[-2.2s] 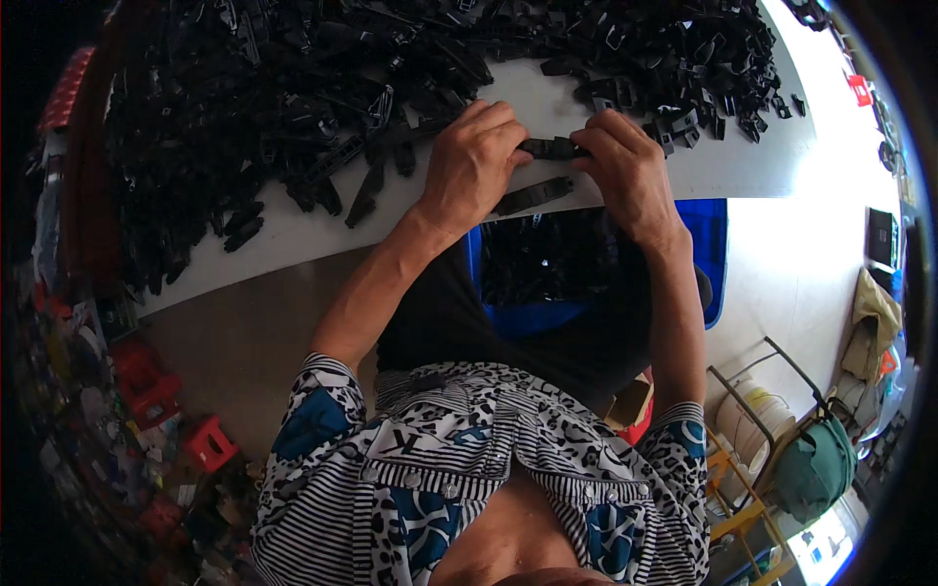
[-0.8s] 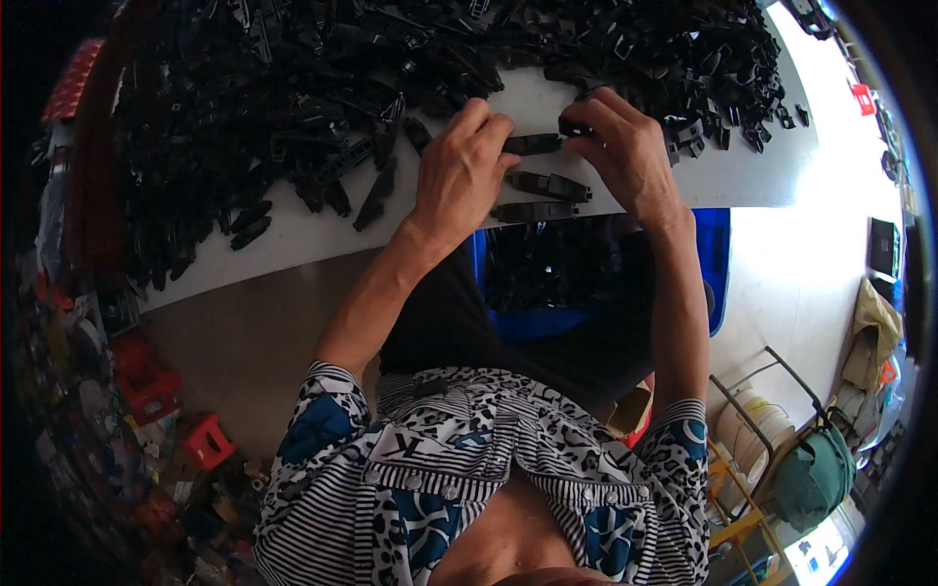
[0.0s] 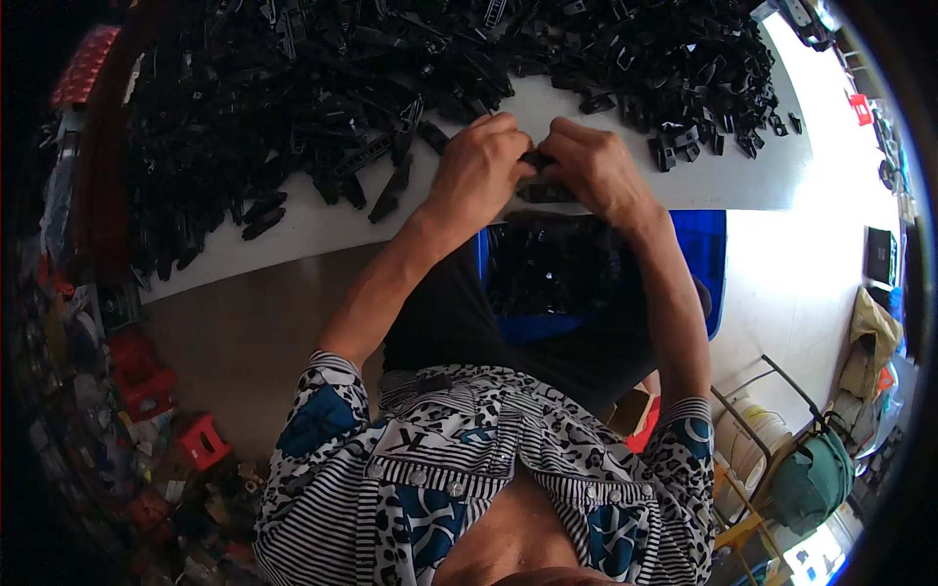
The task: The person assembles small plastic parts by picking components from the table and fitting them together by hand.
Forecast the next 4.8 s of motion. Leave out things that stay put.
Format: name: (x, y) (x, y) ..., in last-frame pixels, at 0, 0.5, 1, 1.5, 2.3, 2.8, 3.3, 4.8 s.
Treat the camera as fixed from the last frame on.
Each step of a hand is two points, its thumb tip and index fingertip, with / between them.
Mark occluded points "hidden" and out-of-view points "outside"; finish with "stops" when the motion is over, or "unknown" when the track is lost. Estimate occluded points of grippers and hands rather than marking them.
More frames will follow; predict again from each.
long black plastic part: (434, 138) (494, 161) (538, 156) (550, 152) (560, 151) (544, 152) hidden hidden
small black plastic clip: (596, 103) (596, 105) (563, 128) (578, 131) (587, 148) hidden hidden hidden
left hand: (514, 165)/(527, 149) (473, 153)/(492, 143) (510, 166)/(514, 140) (521, 160)/(523, 146) (532, 154)/(542, 137) (529, 163)/(540, 142) (481, 176)/(489, 156) (528, 165)/(533, 136)
right hand: (550, 171)/(558, 156) (615, 106)/(603, 96) (570, 130)/(564, 111) (572, 146)/(572, 123) (593, 157)/(590, 130) (560, 167)/(559, 144) (569, 244)/(576, 231) (591, 118)/(602, 112)

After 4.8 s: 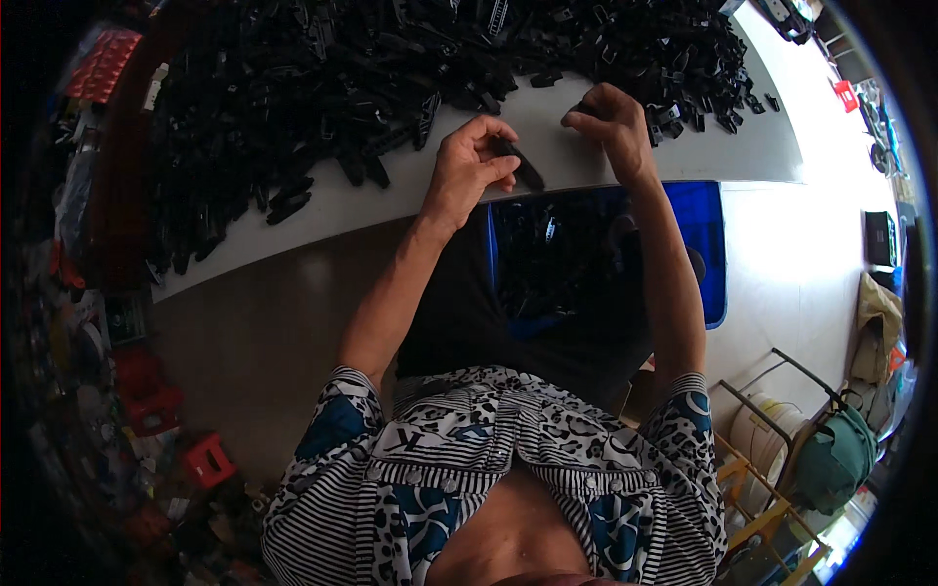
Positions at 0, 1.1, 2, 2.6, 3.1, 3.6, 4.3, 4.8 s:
small black plastic clip: (583, 113) (543, 218) hidden hidden hidden hidden hidden hidden
long black plastic part: hidden hidden hidden (446, 131) (460, 137) (476, 143) (523, 161) (514, 159)
small black plastic clip: hidden hidden hidden hidden (581, 117) (584, 120) (576, 117) (531, 159)
left hand: (518, 159)/(521, 132) (531, 223)/(541, 199) (510, 191)/(518, 171) (437, 144)/(430, 124) (466, 148)/(453, 123) (464, 131)/(454, 128) (532, 130)/(513, 133) (510, 128)/(499, 130)
right hand: (572, 113)/(581, 107) (551, 182)/(529, 212) (546, 193)/(552, 179) (553, 85)/(547, 78) (576, 128)/(582, 103) (572, 124)/(585, 103) (569, 121)/(584, 108) (525, 175)/(528, 149)

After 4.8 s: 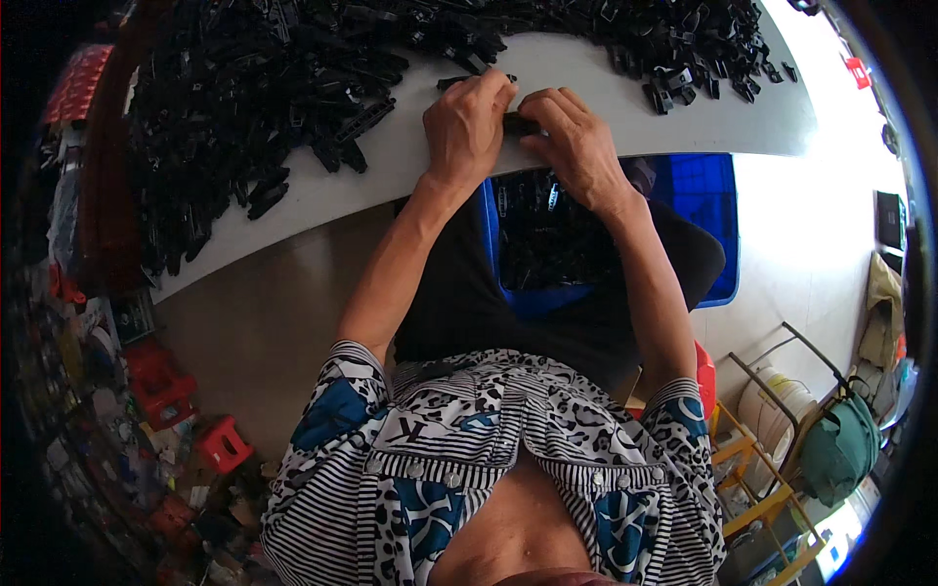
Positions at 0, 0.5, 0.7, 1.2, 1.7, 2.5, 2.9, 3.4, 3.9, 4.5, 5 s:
long black plastic part: (513, 125) (511, 131) (506, 134) (517, 158) (527, 154) stops
small black plastic clip: (531, 125) (557, 115) (543, 127) hidden hidden hidden hidden hidden hidden hidden hidden
long black plastic part: (463, 82) (463, 82) (463, 82) (463, 82) (503, 91) (518, 58) (526, 77) (541, 91) (532, 91) (512, 98) (518, 100)
small black plastic clip: hidden hidden hidden hidden (653, 105) (612, 105) (588, 106) (603, 115) (616, 125) (553, 109) hidden
left hand: (507, 92)/(494, 94) (502, 141)/(501, 119) (495, 148)/(491, 126) (503, 169)/(505, 149) (481, 118)/(481, 86) (510, 101)/(538, 73) (527, 93)/(550, 80) (511, 93)/(530, 70) (516, 113)/(516, 82) (501, 125)/(499, 101) (509, 133)/(509, 113)
right hand: (525, 142)/(527, 114) (551, 126)/(557, 105) (540, 139)/(544, 115) (532, 174)/(540, 156) (651, 112)/(666, 98) (612, 64)/(613, 50) (583, 104)/(592, 94) (618, 117)/(595, 94) (625, 126)/(622, 109) (558, 121)/(558, 98) (544, 136)/(542, 112)

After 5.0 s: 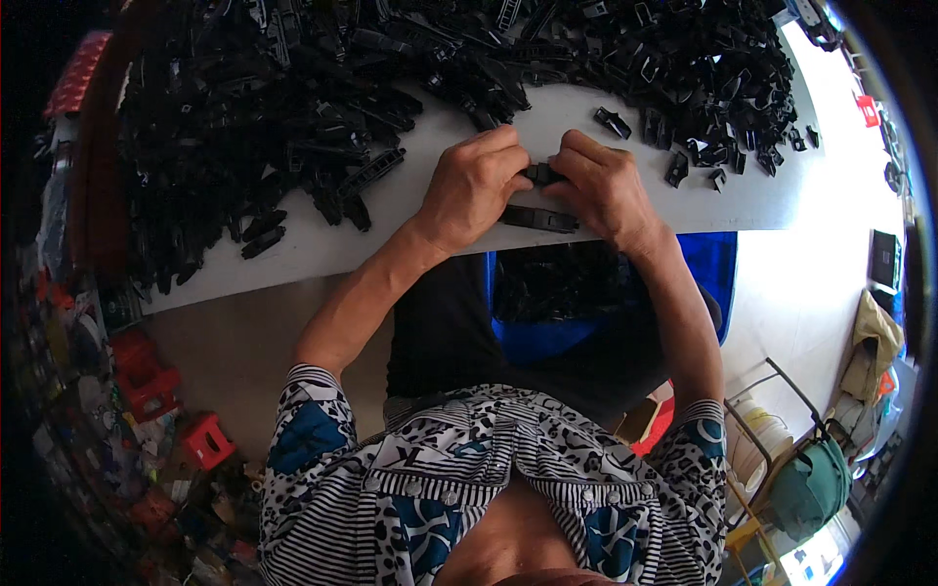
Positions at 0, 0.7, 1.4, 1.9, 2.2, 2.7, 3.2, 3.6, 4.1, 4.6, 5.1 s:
long black plastic part: (539, 174) (535, 205) stops
long black plastic part: hidden hidden (572, 149) (569, 156) (584, 198) stops
small black plastic clip: (613, 123) (614, 136) (598, 146) hidden hidden hidden hidden hidden hidden hidden hidden
long black plastic part: hidden hidden hidden hidden hidden hidden (594, 132) (591, 125) (580, 130) (590, 170) (590, 170)
small black plastic clip: hidden hidden hidden (656, 128) (656, 128) (648, 133) (623, 122) (611, 122) hidden hidden hidden
small black plastic clip: hidden hidden hidden hidden hidden hidden hidden hidden hidden (581, 81) (616, 98)
left hand: (519, 182)/(522, 163) (500, 84)/(525, 65) (536, 147)/(549, 126) (542, 160)/(549, 146) (528, 109)/(542, 98) (518, 75)/(523, 60) (549, 126)/(559, 105) (549, 127)/(561, 104) (536, 137)/(543, 119) (531, 73)/(547, 50) (551, 121)/(563, 99)
right hand: (555, 191)/(556, 167) (616, 139)/(605, 114) (600, 158)/(607, 136) (578, 169)/(583, 153) (678, 172)/(673, 155) (642, 151)/(640, 129) (607, 128)/(611, 107) (605, 136)/(609, 113) (594, 150)/(601, 131) (585, 101)/(588, 89) (616, 114)/(611, 90)

